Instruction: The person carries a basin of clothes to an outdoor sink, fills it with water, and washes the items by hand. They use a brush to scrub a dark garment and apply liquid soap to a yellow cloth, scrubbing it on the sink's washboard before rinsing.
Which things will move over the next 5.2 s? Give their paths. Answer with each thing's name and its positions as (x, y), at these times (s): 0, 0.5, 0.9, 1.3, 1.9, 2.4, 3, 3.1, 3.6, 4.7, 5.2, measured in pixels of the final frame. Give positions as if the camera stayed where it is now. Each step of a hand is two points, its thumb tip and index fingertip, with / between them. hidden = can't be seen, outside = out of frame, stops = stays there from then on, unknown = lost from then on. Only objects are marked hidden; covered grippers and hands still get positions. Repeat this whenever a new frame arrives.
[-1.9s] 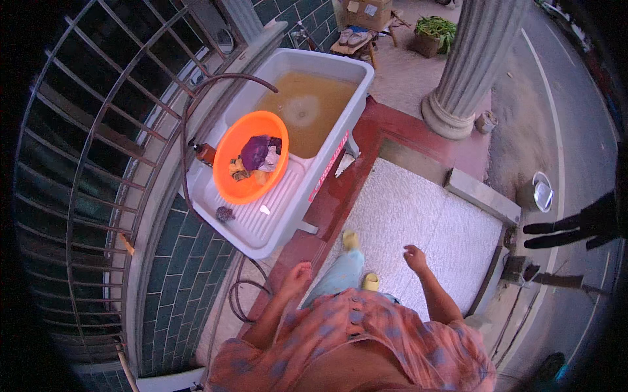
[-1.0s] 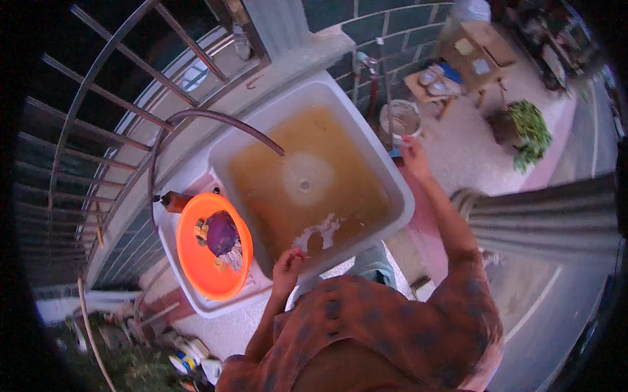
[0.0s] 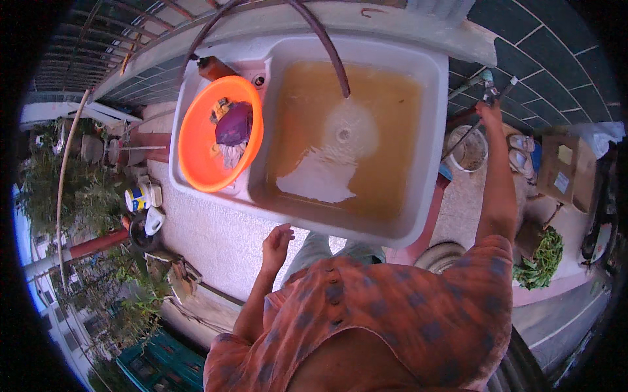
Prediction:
orange plastic basin of clothes: (221, 133) (221, 133) (221, 133) (225, 122) (242, 118) (310, 159) (394, 193) (400, 194) (387, 196) (378, 207) (378, 207)
pale pinkish-grey cloth: (233, 155) (233, 155) (233, 155) (244, 134) (253, 126) (235, 76) (248, 87) (251, 95) (251, 100) (205, 127) (205, 127)
left hand: (288, 232)/(290, 225) (248, 221)/(247, 211) (220, 190)/(219, 181) (250, 145)/(254, 132) (253, 117)/(255, 120) (232, 27)/(236, 18) (240, 63)/(248, 53) (242, 72)/(250, 62) (239, 85)/(246, 75) (205, 130)/(207, 116) (234, 172)/(235, 164)
right hand: (483, 104)/(496, 100) (383, 151)/(396, 130) (292, 164)/(307, 145) (269, 135)/(271, 132) (270, 153)/(279, 139) (318, 190)/(332, 184) (378, 214)/(387, 209) (384, 216)/(390, 209) (387, 227)/(391, 218) (272, 180)/(275, 171) (356, 157)/(360, 151)

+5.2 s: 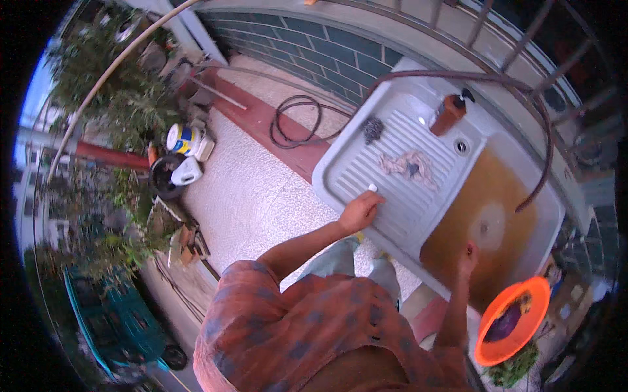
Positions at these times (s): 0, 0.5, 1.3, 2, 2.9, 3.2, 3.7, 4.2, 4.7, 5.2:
grey-handled scrub brush: hidden hidden hidden hidden hidden (400, 198) (322, 249) (310, 269) (309, 278) (304, 277)
blue and black work glove: hidden hidden hidden hidden (398, 203) (398, 203) (398, 203) (417, 198) (372, 230) (325, 261)
left hand: (373, 208)/(381, 201) (367, 217)/(371, 209) (371, 215)/(376, 207) (288, 337)/(286, 331) (307, 351)/(307, 349) (303, 311)/(303, 310) (333, 258)/(336, 259) (318, 277)/(321, 278) (317, 287)/(320, 289) (313, 288)/(316, 289)
right hand: (465, 244)/(467, 240) (484, 241)/(489, 241) (493, 237)/(499, 236) (374, 255)/(370, 245) (406, 190)/(410, 190) (396, 215)/(396, 213) (385, 238)/(387, 231) (438, 206)/(443, 201) (401, 244)/(400, 237) (361, 277)/(364, 275)

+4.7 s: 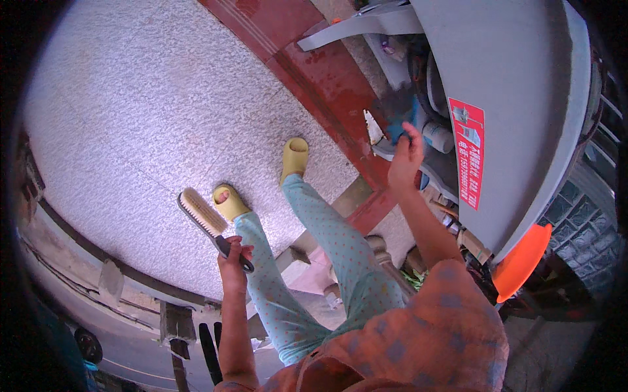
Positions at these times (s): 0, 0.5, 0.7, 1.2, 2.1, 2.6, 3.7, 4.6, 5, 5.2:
grey-handled scrub brush: (210, 223) (204, 231) (190, 242) hidden (541, 34) (549, 30) (573, 40) (546, 41) (544, 38) (544, 29)
blue and black work glove: (397, 110) (325, 226) (457, 334) (609, 257) (516, 71) (548, 106) (537, 83) (509, 121) (479, 169) (491, 168)
left hand: (235, 241)/(238, 239) (234, 252)/(239, 249) (226, 266)/(228, 261) (274, 355)/(246, 308) (549, 58)/(537, 55) (551, 65)/(537, 55) (564, 70)/(554, 67) (551, 61)/(540, 56) (547, 59)/(537, 52) (548, 54)/(536, 47)
right hand: (403, 139)/(403, 126) (365, 219)/(368, 213) (418, 251)/(424, 220) (556, 243)/(560, 240) (478, 68)/(485, 62) (507, 104)/(514, 106) (510, 49)/(508, 61) (474, 133)/(459, 117) (441, 159)/(434, 158) (453, 149)/(456, 160)

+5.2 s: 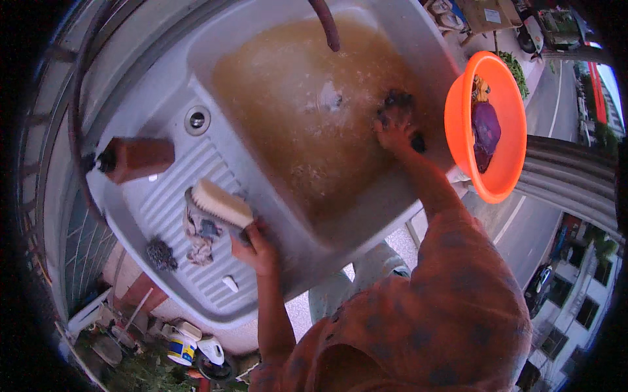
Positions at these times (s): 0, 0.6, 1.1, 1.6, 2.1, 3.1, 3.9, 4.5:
grey-handled scrub brush: (221, 209) (214, 263) (210, 265) (215, 231) (217, 219) (213, 216) (236, 191) (242, 205)
blue and black work glove: (399, 112) (346, 21) (360, 14) (303, 55) (265, 128) (365, 88) (394, 162) (284, 160)
left hand: (250, 224)/(251, 220) (239, 253)/(241, 249) (247, 254)/(245, 250) (247, 237)/(249, 233) (245, 233)/(251, 234) (243, 229)/(245, 228) (256, 218)/(255, 218) (262, 225)/(256, 229)
right hand: (376, 128)/(391, 114) (328, 36)/(340, 26) (351, 37)/(353, 13) (293, 95)/(290, 75) (271, 165)/(261, 147) (357, 105)/(362, 83) (356, 178)/(350, 163) (297, 186)/(287, 165)

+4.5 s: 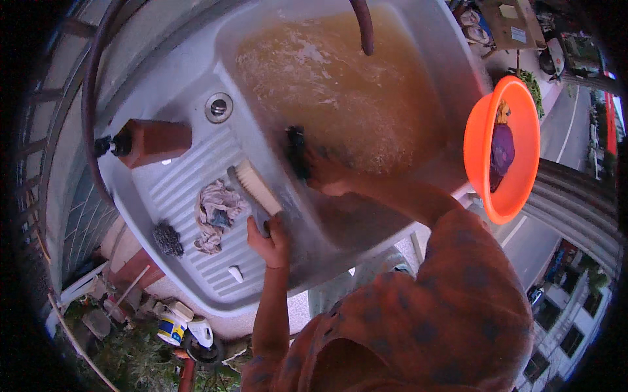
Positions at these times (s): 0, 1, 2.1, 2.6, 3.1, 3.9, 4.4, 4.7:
grey-handled scrub brush: (254, 194) (240, 235) (276, 205) (276, 205) (274, 192) (237, 227) (247, 222) (268, 203)
blue and black work glove: (299, 154) (348, 22) (433, 84) (439, 153) (352, 173) (273, 82) (382, 68) (430, 69)
left hand: (272, 216)/(265, 219) (268, 239)/(268, 237) (283, 233)/(270, 221) (283, 234)/(269, 223) (279, 222)/(268, 214) (264, 236)/(260, 234) (280, 231)/(282, 234) (294, 223)/(282, 218)
right hand: (308, 181)/(301, 159) (341, 40)/(335, 30) (447, 96)/(450, 79) (432, 168)/(437, 161) (357, 207)/(354, 201) (279, 125)/(272, 105) (399, 42)/(402, 32) (409, 95)/(413, 75)

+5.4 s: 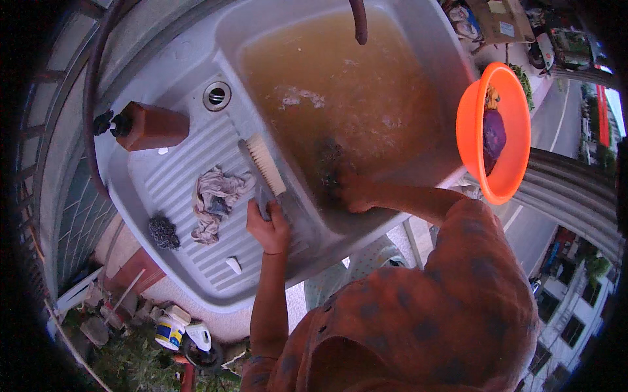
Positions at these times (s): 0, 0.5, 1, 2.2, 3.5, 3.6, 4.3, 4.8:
grey-handled scrub brush: (262, 171) (242, 189) (235, 198) (245, 198) (239, 177) (239, 177) (259, 227) (264, 225)
blue and black work glove: (333, 169) (331, 153) (331, 153) (268, 83) (432, 111) (432, 109) outside outside
left hand: (272, 201)/(267, 202) (263, 211)/(256, 210) (257, 217)/(255, 216) (267, 219)/(254, 216) (259, 200)/(255, 200) (259, 200)/(255, 201) (275, 241)/(257, 230) (279, 240)/(260, 229)
right hand: (343, 199)/(342, 192) (348, 106)/(352, 100) (353, 108)/(353, 95) (257, 124)/(254, 101) (408, 124)/(425, 116) (406, 120)/(424, 112) outside (277, 32)/(290, 6)

